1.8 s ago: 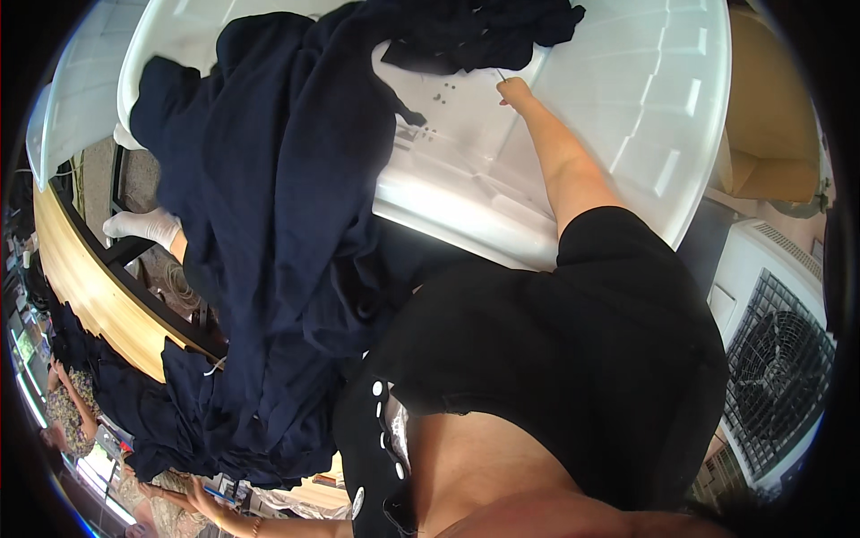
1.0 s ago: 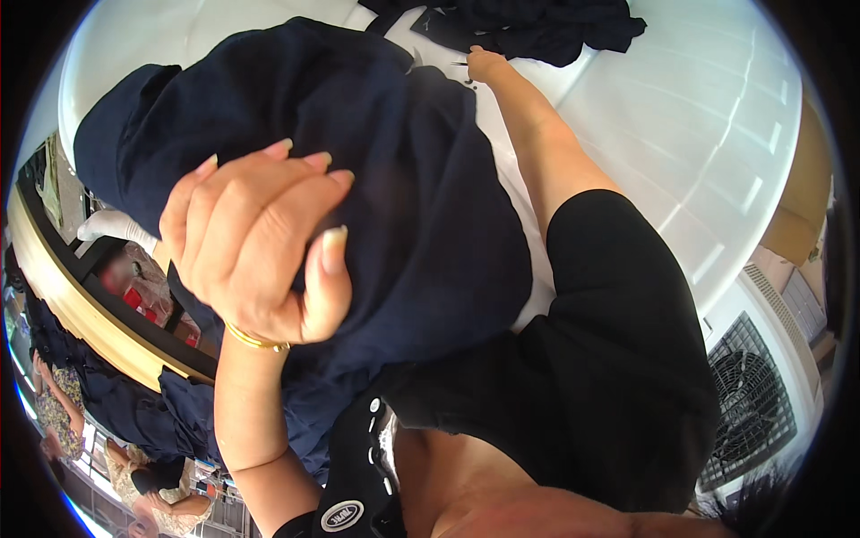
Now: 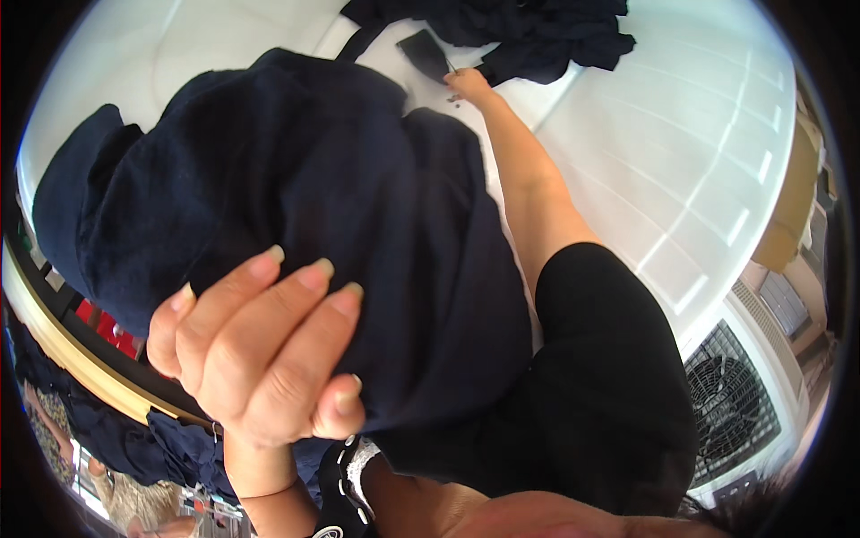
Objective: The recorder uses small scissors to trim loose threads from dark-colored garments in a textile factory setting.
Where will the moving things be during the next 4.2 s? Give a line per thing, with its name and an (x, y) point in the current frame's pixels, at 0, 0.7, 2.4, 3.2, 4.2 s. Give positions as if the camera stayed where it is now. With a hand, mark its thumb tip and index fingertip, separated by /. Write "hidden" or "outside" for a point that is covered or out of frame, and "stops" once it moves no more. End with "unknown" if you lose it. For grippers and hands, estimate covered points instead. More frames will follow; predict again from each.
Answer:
small metal thread snips: (451, 71) (693, 106) hidden hidden hidden
navy garment with white tag: (309, 202) (413, 324) (324, 254) (260, 535) (260, 535)
navy buttoned garment: (524, 34) (524, 34) (502, 50) (510, 46) (116, 87)
left hand: (353, 375)/(345, 301) (472, 181)/outside outside (168, 517)/(161, 512) (213, 489)/(192, 476)
right hand: (450, 79)/(449, 82) (681, 82)/(652, 52) (540, 57)/(565, 66) (559, 33)/(564, 32) unknown

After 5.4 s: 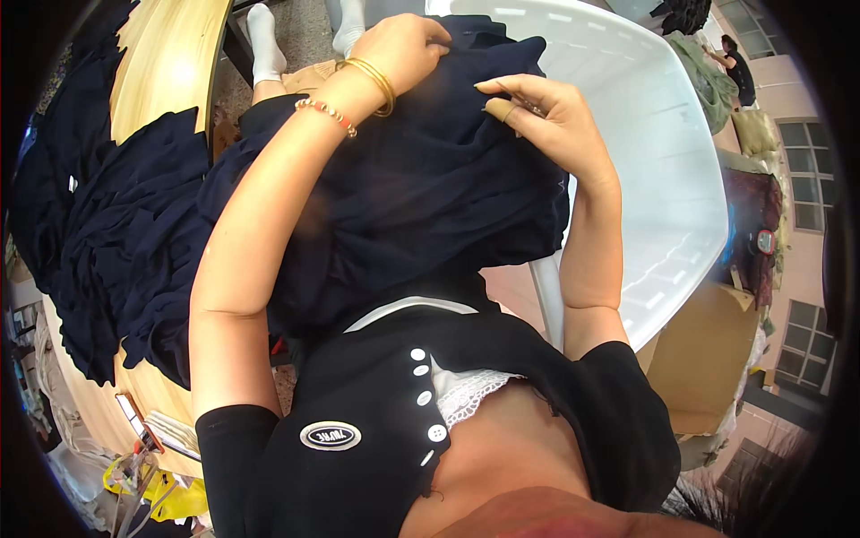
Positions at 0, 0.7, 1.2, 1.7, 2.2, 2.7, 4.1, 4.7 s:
small metal thread snips: (519, 104) (558, 57) (397, 84) (387, 86) (509, 39) (420, 64) (409, 80) (370, 88)
navy buttoned garment: (437, 155) (421, 125) (378, 164) (383, 174) (426, 132) (408, 147) (397, 167) (388, 174)
left hand: (444, 47)/(442, 31) (369, 42)/(391, 32) (319, 78)/(340, 71) (324, 95)/(340, 81) (325, 89)/(342, 72) (347, 73)/(363, 56) (333, 97)/(354, 86) (329, 98)/(350, 87)
right hand: (496, 109)/(486, 92) (551, 56)/(502, 26) (391, 102)/(368, 58) (389, 107)/(367, 72) (461, 36)/(469, 19) (413, 87)/(398, 39) (394, 97)/(386, 61) (387, 98)/(371, 74)

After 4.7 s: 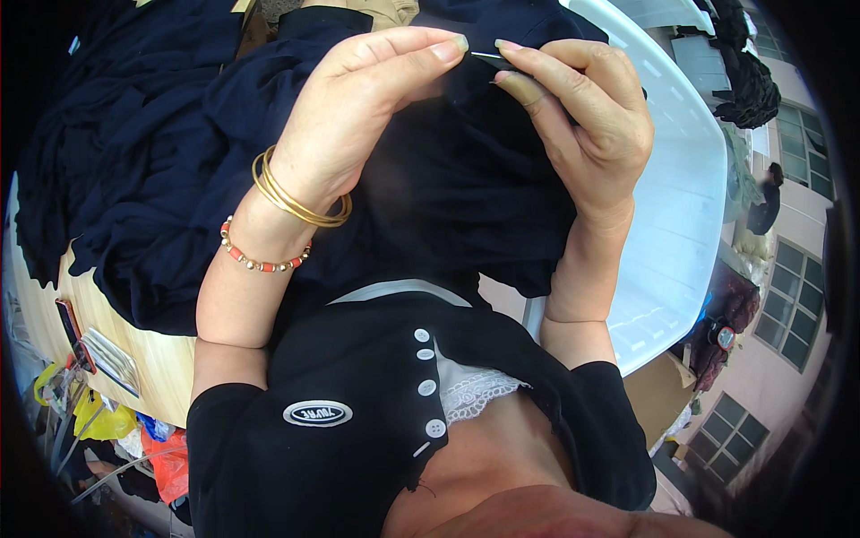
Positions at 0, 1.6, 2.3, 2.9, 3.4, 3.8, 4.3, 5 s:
small metal thread snips: (503, 62) hidden (565, 67) (663, 94) (643, 106) (637, 104) (728, 178) (568, 60)
navy buttoned garment: (443, 148) hidden (157, 143) stops
navy buttoned garment: hidden (455, 163) (455, 163) (492, 122) (434, 163) (505, 128) (574, 143) (444, 104)
right hand: (512, 81)/(519, 49) (659, 79)/(657, 58) (561, 76)/(561, 53) (636, 70)/(650, 57) (605, 89)/(605, 85) (617, 92)/(615, 91) (716, 154)/(700, 144) (529, 64)/(542, 22)

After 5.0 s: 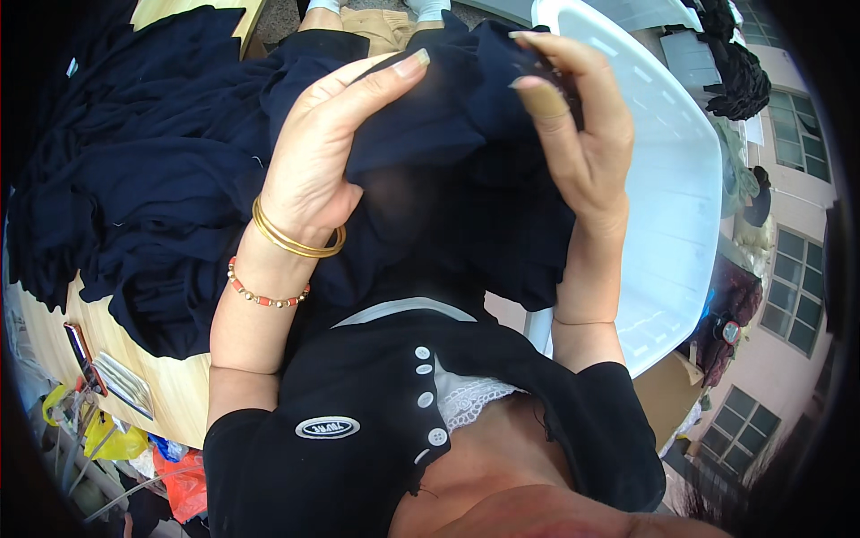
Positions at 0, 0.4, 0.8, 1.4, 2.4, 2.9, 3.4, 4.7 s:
small metal thread snips: (554, 78) (506, 85) (516, 82) (586, 92) (526, 104) (595, 89) (593, 110) (585, 94)
navy buttoned garment: (437, 128) (431, 128) (436, 135) (455, 136) (459, 154) (468, 155) (482, 161) (472, 164)
left hand: (409, 66)/(432, 57) (412, 68)/(437, 57) (430, 78)/(451, 67) (427, 98)/(441, 82) (454, 115)/(470, 88) (446, 149)/(450, 113) (434, 122)/(436, 83) (457, 131)/(479, 113)
right hand: (516, 85)/(526, 41) (484, 104)/(492, 54) (502, 100)/(511, 60) (534, 87)/(564, 58) (493, 124)/(506, 68) (558, 73)/(566, 66) (549, 82)/(563, 75) (553, 83)/(564, 77)

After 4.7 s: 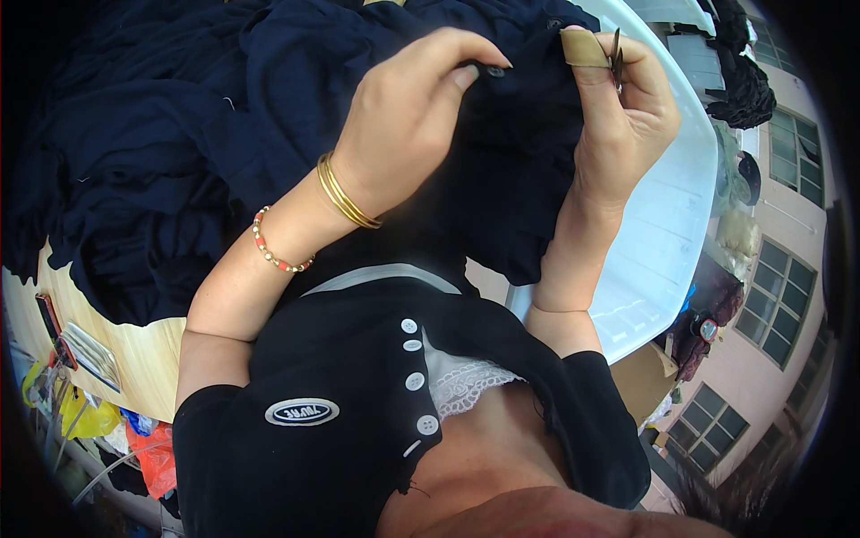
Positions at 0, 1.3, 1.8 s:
small metal thread snips: (617, 63) (607, 63) (535, 69)
navy buttoned garment: (484, 114) (480, 100) (432, 98)
left hand: (471, 78)/(498, 62) (458, 63)/(462, 48) (430, 30)/(463, 35)
right hand: (584, 46)/(596, 42) (566, 39)/(582, 41) (501, 79)/(528, 28)

